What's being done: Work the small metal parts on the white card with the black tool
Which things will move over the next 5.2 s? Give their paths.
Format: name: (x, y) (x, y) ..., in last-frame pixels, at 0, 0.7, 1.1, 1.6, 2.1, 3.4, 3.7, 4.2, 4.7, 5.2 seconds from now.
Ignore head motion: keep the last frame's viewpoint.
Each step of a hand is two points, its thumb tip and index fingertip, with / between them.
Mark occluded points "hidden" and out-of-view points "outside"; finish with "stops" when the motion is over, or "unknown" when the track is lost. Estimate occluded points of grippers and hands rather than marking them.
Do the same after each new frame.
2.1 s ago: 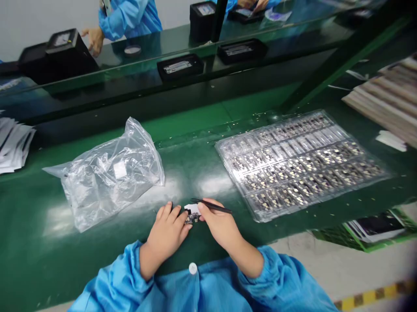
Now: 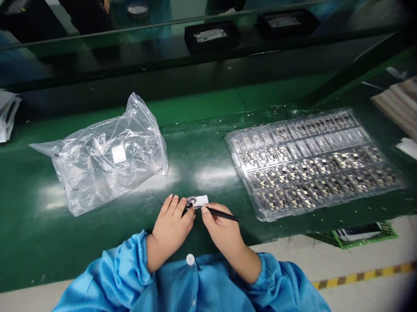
black tweezers: (218, 213) (218, 211) (219, 199) (213, 201) (212, 203) (210, 203) (209, 203) (208, 205) (216, 203) (218, 203)
left hand: (191, 216)/(193, 209) (192, 216)/(193, 209) (192, 218)/(195, 209) (184, 208)/(182, 196) (184, 206)/(183, 198) (184, 207)/(183, 198) (184, 207)/(183, 198) (185, 210)/(184, 200) (187, 213)/(186, 203) (186, 214)/(184, 204)
right hand: (205, 208)/(202, 207) (205, 206)/(201, 208) (208, 195)/(205, 201) (201, 196)/(199, 204) (199, 197)/(196, 204) (198, 198)/(194, 203) (197, 198)/(194, 203) (197, 198)/(193, 203) (203, 195)/(199, 200) (205, 197)/(202, 198)

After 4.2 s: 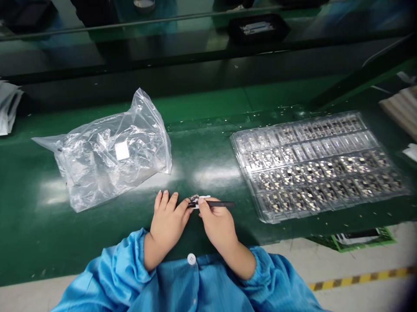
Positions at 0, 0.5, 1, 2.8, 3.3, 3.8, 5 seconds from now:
black tweezers: (212, 205) (220, 203) (222, 203) (212, 189) (213, 192) (215, 191) (219, 193)
small circuit board with metal parts: (193, 200) (193, 201) (191, 201) hidden hidden (187, 196) (184, 196)
right hand: (201, 198)/(196, 203) (207, 195)/(202, 199) (209, 196)/(205, 197) (212, 183)/(205, 187) (213, 185)/(206, 192) (213, 185)/(205, 190) (218, 188)/(210, 192)

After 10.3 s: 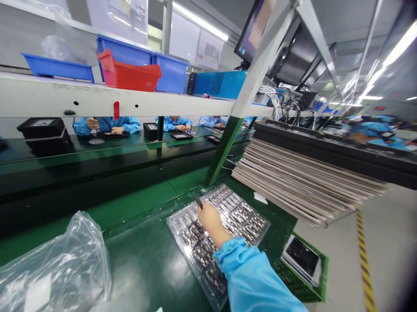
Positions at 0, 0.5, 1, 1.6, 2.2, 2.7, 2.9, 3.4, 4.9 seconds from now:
black tweezers: (199, 204) (157, 289) outside (182, 309) outside outside outside outside outside
small white card: (159, 309) (159, 309) (159, 309) outside outside outside stops
small circuit board with metal parts: hidden (146, 286) outside outside outside outside outside outside outside
right hand: (199, 207)/(198, 208) (151, 299)/(154, 303) outside (172, 302)/outside outside outside outside outside outside

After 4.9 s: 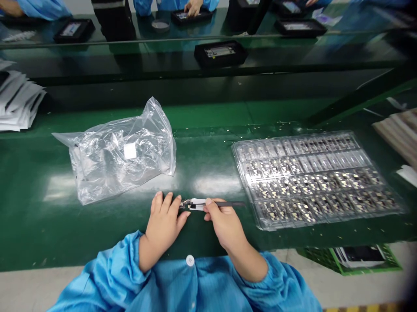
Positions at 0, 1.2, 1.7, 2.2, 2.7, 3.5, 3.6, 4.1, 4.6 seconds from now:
black tweezers: (220, 204) (205, 203) (204, 202) (204, 203) (203, 202) (203, 204) (203, 204) (203, 203) (210, 202)
small white card: (199, 205) (189, 207) (189, 207) (189, 207) (189, 207) (189, 207) (189, 207) (192, 207) (194, 206)
right hand: (207, 198)/(203, 206) (192, 200)/(190, 207) (192, 198)/(190, 205) (191, 198)/(190, 205) (191, 199)/(189, 205) (191, 200)/(189, 206) (191, 200)/(189, 206) (192, 199)/(189, 204) (197, 196)/(196, 201)

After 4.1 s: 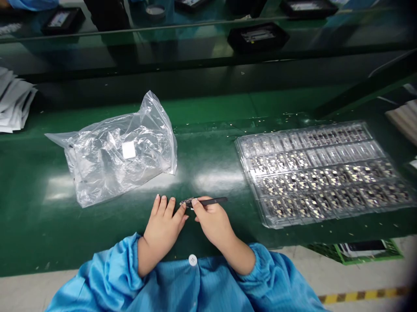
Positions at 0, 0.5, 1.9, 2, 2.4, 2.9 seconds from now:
black tweezers: (207, 202) (214, 201) (217, 199) (218, 198) (221, 197) (226, 198)
small white card: (195, 206) (197, 205) (200, 204) (201, 204) (203, 205) (205, 205)
left hand: (184, 216)/(185, 204) (183, 217)/(185, 205) (184, 215)/(184, 204) (184, 214)/(184, 204) (182, 213)/(180, 201) (180, 208)/(176, 202)
right hand: (195, 199)/(192, 204) (200, 196)/(199, 199) (208, 196)/(205, 198) (208, 196)/(205, 197) (216, 192)/(212, 195) (220, 193)/(215, 196)

